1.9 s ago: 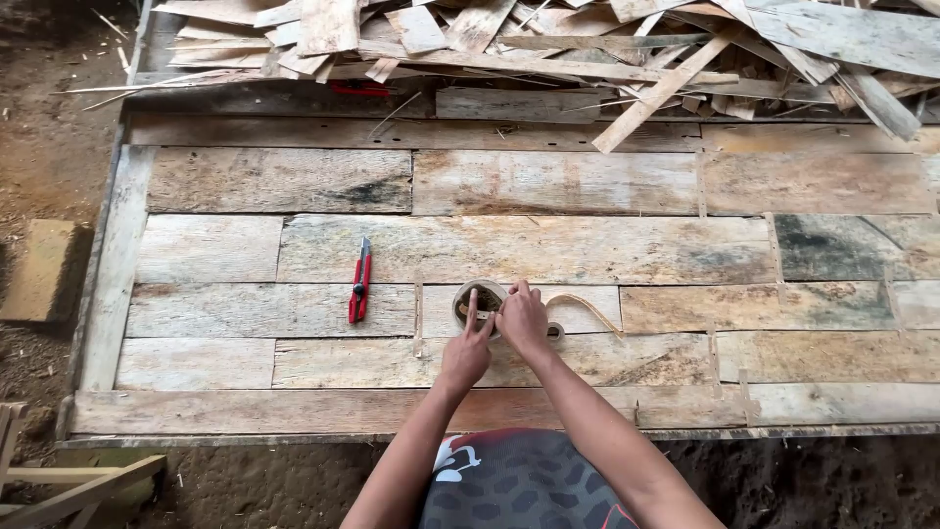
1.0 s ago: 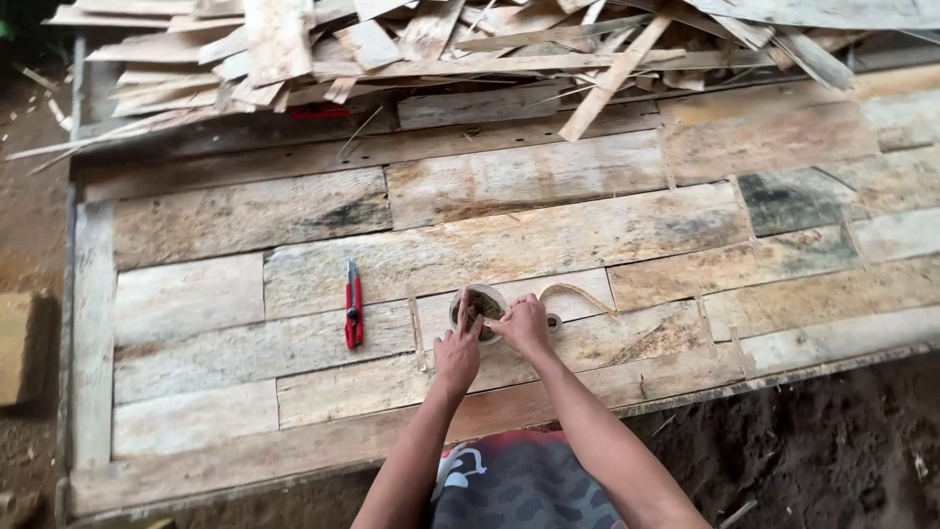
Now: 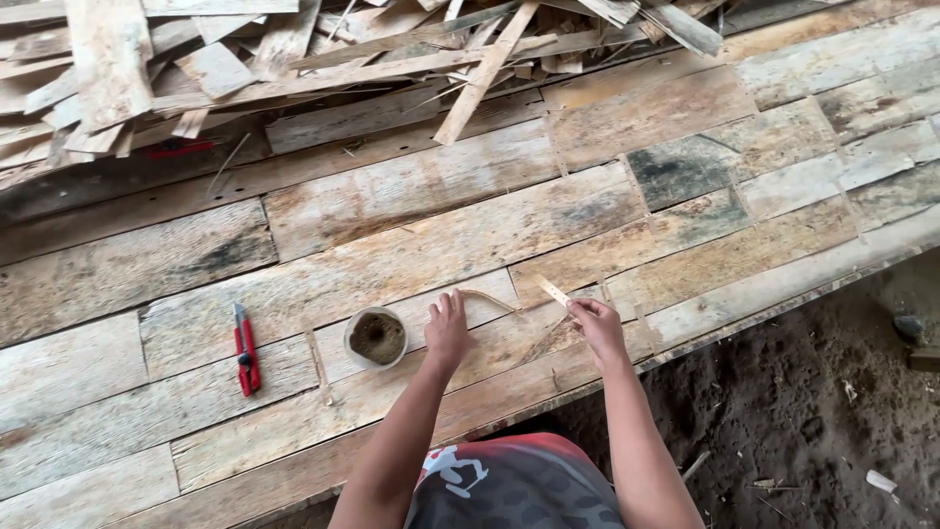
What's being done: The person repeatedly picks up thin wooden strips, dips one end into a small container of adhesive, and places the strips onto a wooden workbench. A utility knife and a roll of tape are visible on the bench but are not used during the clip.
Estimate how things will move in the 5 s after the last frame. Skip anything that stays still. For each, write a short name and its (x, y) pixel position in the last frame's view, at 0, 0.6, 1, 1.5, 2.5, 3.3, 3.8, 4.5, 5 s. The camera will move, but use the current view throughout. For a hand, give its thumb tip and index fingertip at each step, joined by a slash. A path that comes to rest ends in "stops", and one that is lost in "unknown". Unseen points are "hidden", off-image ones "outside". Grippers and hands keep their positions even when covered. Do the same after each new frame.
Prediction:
roll of brown paper tape: (445, 306) (387, 254) (430, 262) stops
short strip of brown paper tape: (554, 291) (556, 283) (530, 308) (544, 290) (554, 113) (552, 111) (552, 117) (547, 102) (549, 112)
left hand: (477, 348)/(455, 292) (422, 273)/(394, 237) (499, 330)/(507, 309) (497, 338)/(506, 314) (510, 156)/(515, 135) (530, 123)/(543, 98) (531, 123)/(546, 101) (523, 124)/(544, 93) (531, 124)/(548, 101)
right hand: (566, 307)/(568, 304) (568, 294)/(569, 294) (544, 319)/(545, 318) (558, 305)/(559, 305) (558, 125)/(563, 128) (554, 119)/(559, 121) (555, 124)/(555, 128) (554, 123)/(545, 102) (559, 130)/(553, 119)

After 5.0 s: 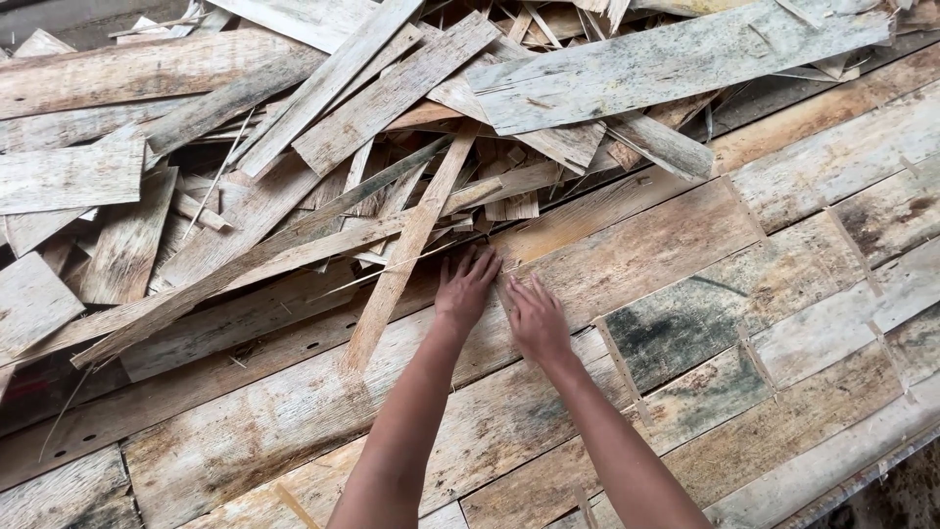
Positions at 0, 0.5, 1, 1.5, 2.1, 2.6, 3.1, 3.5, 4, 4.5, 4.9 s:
roll of brown paper tape: (354, 512) (354, 512) (354, 512) (354, 512) (357, 509) (359, 506) outside stops
short strip of brown paper tape: (501, 279) (501, 273) (467, 381) outside hidden hidden hidden hidden hidden hidden hidden
left hand: (480, 292)/(500, 260) (483, 316)/(503, 274) (427, 404)/(439, 395) outside outside outside outside outside outside outside outside
right hand: (515, 310)/(506, 288) (514, 310)/(505, 285) (499, 355)/(498, 349) (422, 516)/(420, 506) outside (358, 524)/(356, 505) outside outside outside outside outside

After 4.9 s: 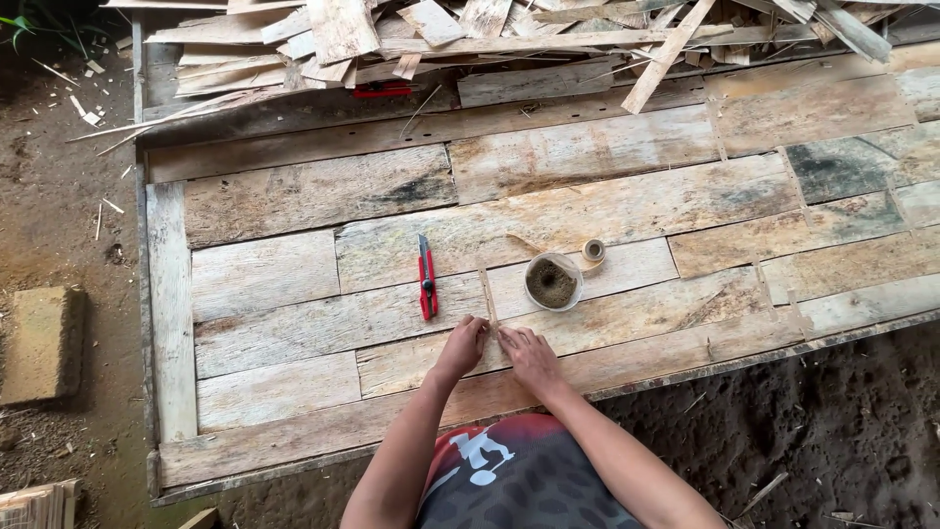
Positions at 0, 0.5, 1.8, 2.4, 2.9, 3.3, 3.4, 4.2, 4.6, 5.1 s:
red utility knife: (426, 279) (426, 279) (426, 279) (426, 279) (423, 276) (411, 265) (382, 265) (324, 271) stops
roll of brown paper tape: (593, 251) (593, 251) (593, 251) (586, 250) (605, 250) (585, 255) (568, 253) (486, 276) (496, 262) (487, 259)
left hand: (483, 333)/(490, 327) (483, 333)/(490, 326) (505, 254)/(516, 258) (462, 295)/(453, 287) (434, 308)/(410, 298) (414, 299)/(399, 288) (388, 298)/(372, 289) (415, 209)/(426, 190) (441, 194)/(440, 165) (444, 200)/(439, 173)
right hand: (515, 353)/(496, 340) (509, 352)/(491, 344) (506, 280)/(504, 261) (581, 275)/(569, 235) (592, 259)/(591, 246) (588, 238)/(574, 242) (574, 235)/(559, 241) (485, 258)/(474, 271) (497, 246)/(483, 256) (484, 245)/(474, 253)

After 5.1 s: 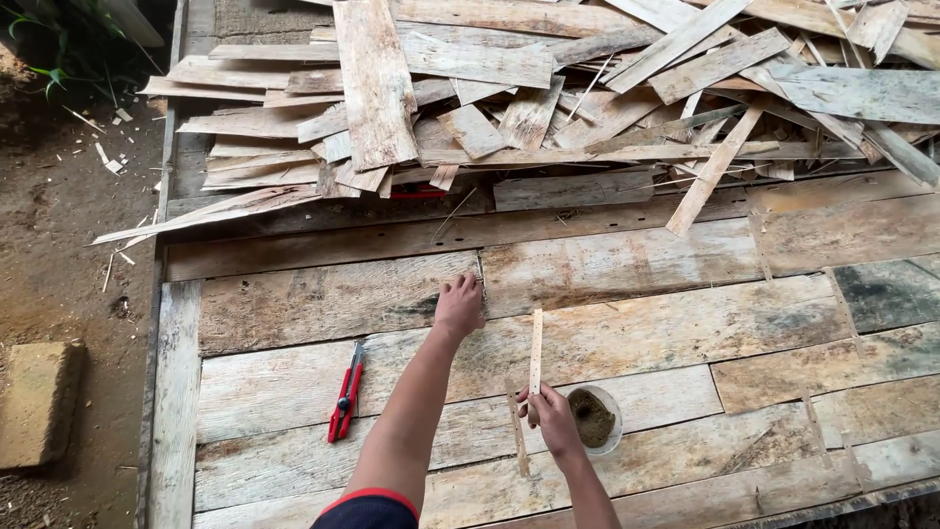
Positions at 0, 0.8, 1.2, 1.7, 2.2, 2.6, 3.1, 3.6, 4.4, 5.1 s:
roll of brown paper tape: (533, 411) (524, 420) (511, 451) (495, 471) (488, 479) (479, 474) (477, 478) (481, 469) (468, 462) (456, 455)
long strip of brown paper tape: (536, 348) (520, 347) (491, 369) (451, 393) (428, 400) (410, 394) (396, 388) (378, 399) (371, 434) (365, 442)
left hand: (482, 320)/(478, 290) (521, 355)/(514, 348) (497, 378)/(468, 350) (461, 390)/(419, 356) (423, 378)/(380, 352) (411, 373)/(367, 352) (397, 365)/(352, 347) (364, 371)/(319, 360) (464, 472)/(471, 445) (447, 460)/(472, 420)
right hand: (530, 393)/(519, 401) (519, 406)/(508, 411) (508, 427)/(495, 441) (473, 462)/(470, 474) (469, 469)/(465, 485) (462, 469)/(456, 477) (457, 473)/(455, 491) (464, 462)/(461, 479) (458, 489)/(467, 489) (457, 476)/(462, 477)

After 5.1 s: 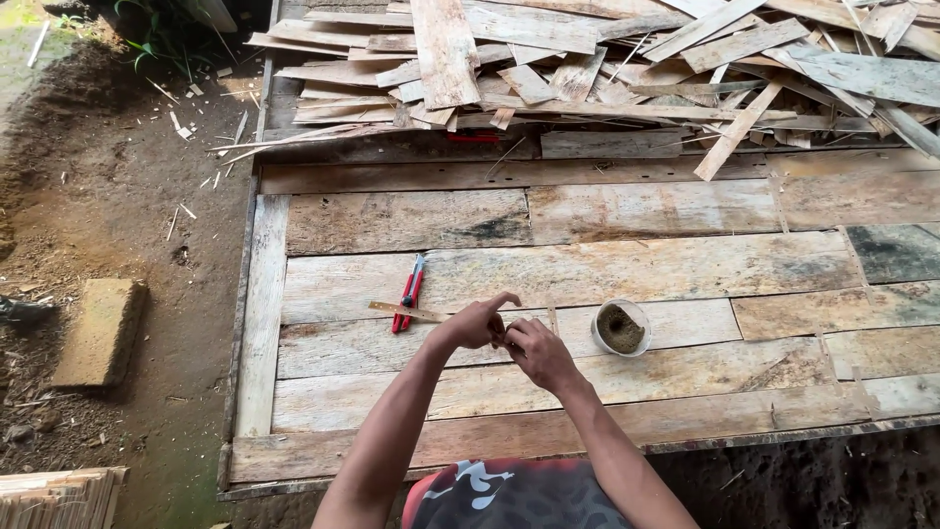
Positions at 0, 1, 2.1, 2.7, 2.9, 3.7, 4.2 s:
roll of brown paper tape: (504, 339) (476, 329) (518, 332) stops
long strip of brown paper tape: (429, 316) (417, 314) (565, 308) (570, 309) (568, 308) (596, 296) (619, 320)
left hand: (497, 341)/(520, 308) (483, 324)/(481, 278) (595, 347)/(608, 332) (623, 375)/(633, 329) (619, 373)/(627, 326) (609, 367)/(618, 320) (607, 368)/(616, 320)
right hand: (508, 345)/(512, 347) (484, 312)/(485, 309) (635, 340)/(636, 336) (637, 336)/(641, 336) (637, 338)/(641, 334) (658, 342)/(667, 338) (699, 337)/(715, 335)

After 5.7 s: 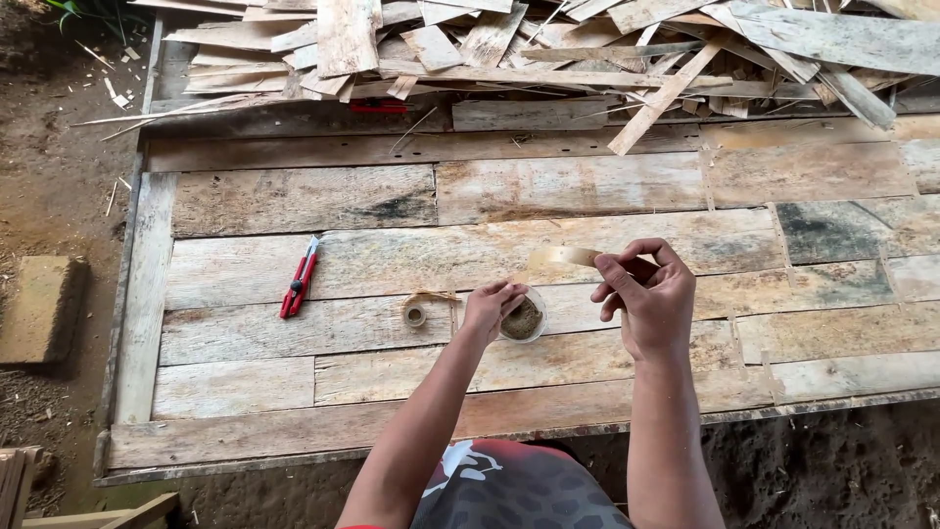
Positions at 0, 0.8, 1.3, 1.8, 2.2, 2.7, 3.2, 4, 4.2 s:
long strip of brown paper tape: (560, 257) (465, 233) (447, 221) (442, 219) stops
left hand: (509, 285)/(510, 282) (385, 185)/(372, 183) (420, 146)/(415, 140) (427, 150)/(424, 143) (427, 151)/(424, 143) (436, 156)/(435, 157) (411, 178)/(432, 159) (403, 200)/(436, 184) (403, 203)/(437, 187)
right hand: (599, 255)/(624, 263) (544, 285)/(555, 290) (470, 303)/(474, 302) (449, 292)/(452, 293) (444, 287)/(447, 288) (439, 287)/(442, 287) (442, 292)/(445, 290) stops

